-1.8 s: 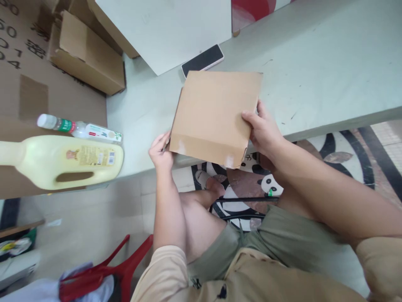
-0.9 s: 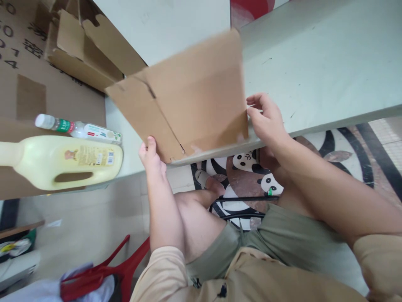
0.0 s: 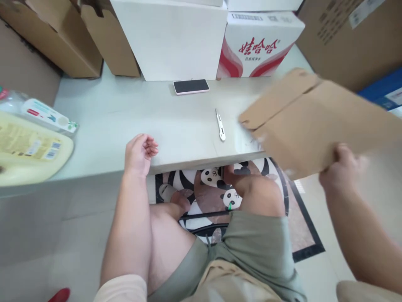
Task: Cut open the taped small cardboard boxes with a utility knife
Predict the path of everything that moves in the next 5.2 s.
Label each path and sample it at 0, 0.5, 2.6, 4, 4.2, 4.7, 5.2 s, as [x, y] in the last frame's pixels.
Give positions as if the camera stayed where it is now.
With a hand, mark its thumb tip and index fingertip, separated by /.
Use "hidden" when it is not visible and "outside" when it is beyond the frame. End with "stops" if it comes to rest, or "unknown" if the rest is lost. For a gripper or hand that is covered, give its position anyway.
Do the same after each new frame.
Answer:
small brown cardboard box: [317, 122] [295, 56] [295, 56] hidden hidden hidden hidden
small brown cardboard box: [113, 40] [113, 40] [202, 134] [149, 127] [164, 128] [168, 121] [162, 114]
white utility knife: [220, 126] [220, 126] hidden [230, 122] [224, 122] [223, 123] [219, 129]
left hand: [146, 133]/[150, 140] [155, 132]/[156, 137] [160, 136]/[160, 123] [139, 147]/[137, 130] [144, 141]/[152, 138] [154, 140]/[156, 136] [153, 141]/[153, 126]
right hand: [337, 142]/[343, 136] [267, 107]/[267, 113] unknown

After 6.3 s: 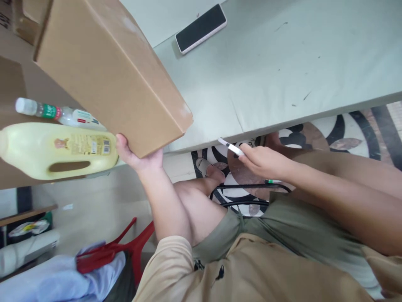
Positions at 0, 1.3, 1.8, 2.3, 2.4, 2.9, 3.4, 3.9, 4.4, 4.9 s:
small brown cardboard box: [110, 75] [139, 111] [144, 109] [154, 110] [158, 110] [173, 79] [184, 89] [182, 92] [186, 90] [188, 87]
white utility knife: [233, 148] [250, 148] [248, 152] [261, 117] [273, 108] [253, 92] [260, 88] [266, 75] [263, 82] [263, 82]
left hand: [124, 135]/[141, 113] [118, 140]/[139, 117] [113, 140]/[127, 108] [118, 130]/[137, 111] [129, 130]/[147, 115] [150, 118]/[166, 113] [155, 119]/[158, 117] [154, 121]/[152, 120] [154, 117]/[158, 121] [155, 117]/[160, 122]
right hand: [241, 155]/[243, 156] [258, 150]/[262, 150] [252, 153]/[259, 155] [256, 121]/[259, 137] [268, 99]/[261, 117] [244, 84]/[237, 108] [252, 81]/[241, 104] [254, 100]/[259, 68] [226, 130]/[218, 101] [229, 120]/[222, 101]

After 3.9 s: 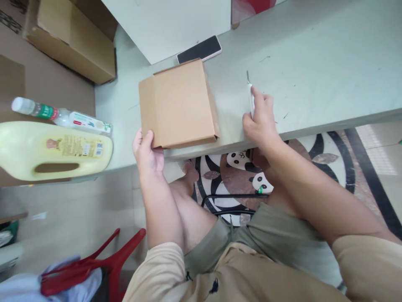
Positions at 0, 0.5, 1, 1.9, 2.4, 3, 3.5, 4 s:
small brown cardboard box: [180, 105] [183, 104] [185, 101] [177, 102] [183, 105] [166, 102] [159, 103] hidden
white utility knife: [251, 96] [249, 102] [249, 102] [240, 102] [234, 99] [222, 117] [220, 123] [254, 95]
left hand: [152, 129]/[150, 127] [152, 125]/[155, 129] [153, 125]/[157, 130] [141, 128]/[147, 126] [146, 126]/[152, 127] [130, 130]/[136, 130] [125, 134]/[133, 134] unknown
right hand: [243, 116]/[247, 91] [217, 140]/[212, 115] [220, 132]/[215, 115] [241, 109]/[241, 107] [239, 111]/[231, 101] [233, 128]/[220, 119] [232, 134]/[219, 128] [249, 110]/[250, 94]

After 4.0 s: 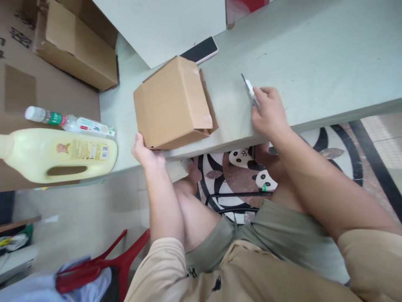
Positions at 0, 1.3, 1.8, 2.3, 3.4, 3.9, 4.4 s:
small brown cardboard box: hidden [209, 111] [194, 127] hidden [190, 120] [196, 134] [202, 141]
right hand: [247, 107]/[247, 92] [262, 101]/[248, 90] [248, 93]/[245, 102] [236, 102]/[225, 107] [230, 114]/[229, 118] [227, 124]/[219, 114] [227, 128]/[221, 124]

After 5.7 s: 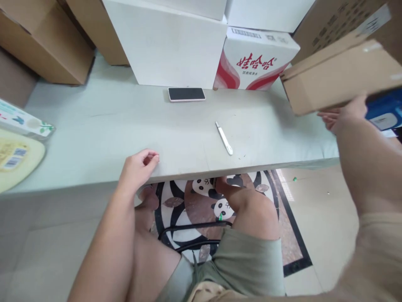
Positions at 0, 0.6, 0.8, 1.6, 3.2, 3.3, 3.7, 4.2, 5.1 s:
small brown cardboard box: [339, 75] [277, 84] [277, 84] hidden hidden hidden hidden hidden hidden
small brown cardboard box: [53, 44] [53, 44] [53, 44] hidden [177, 161] [178, 161] [158, 156] [191, 125] [194, 138]
white utility knife: [224, 139] [211, 137] [167, 117] hidden [245, 167] [246, 167] [232, 158] [238, 176] [234, 147]
left hand: [159, 158]/[159, 158] [152, 161]/[156, 162] [133, 163]/[141, 164] [80, 154]/[82, 148] [160, 145]/[164, 134] [160, 145]/[163, 134] [122, 142]/[128, 128] unknown
right hand: [340, 83]/[306, 109] [216, 144]/[214, 140] [174, 130]/[175, 130] unknown

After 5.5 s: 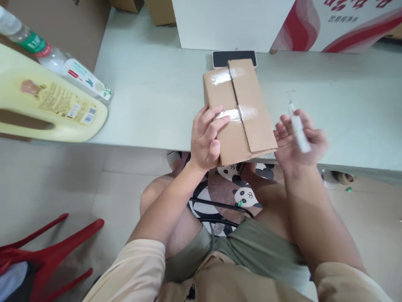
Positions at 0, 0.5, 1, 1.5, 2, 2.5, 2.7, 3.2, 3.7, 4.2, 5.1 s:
small brown cardboard box: [239, 112] [235, 112] [236, 110] [237, 111] [232, 105] [227, 87] [228, 87] [237, 88] [232, 93] [237, 94] [224, 128]
white utility knife: [298, 128] [285, 155] [266, 151] [314, 154] [299, 127] [273, 104] [273, 104] hidden hidden hidden hidden
left hand: [218, 144]/[231, 119] [229, 149]/[236, 120] [229, 147]/[236, 119] [229, 145]/[231, 121] [212, 144]/[217, 116] [185, 112]/[188, 112] [187, 116]/[188, 115] [204, 126]/[192, 115] [202, 122]/[182, 118] [202, 124]/[189, 123] [182, 120]/[176, 119]
right hand: [297, 124]/[292, 116] [268, 143]/[268, 139] [256, 141]/[252, 143] [303, 142]/[290, 146] [291, 122]/[294, 118] [250, 132]/[250, 117] [242, 124]/[247, 107] [231, 129]/[242, 121] [234, 134]/[241, 126] [275, 116]/[260, 126] unknown

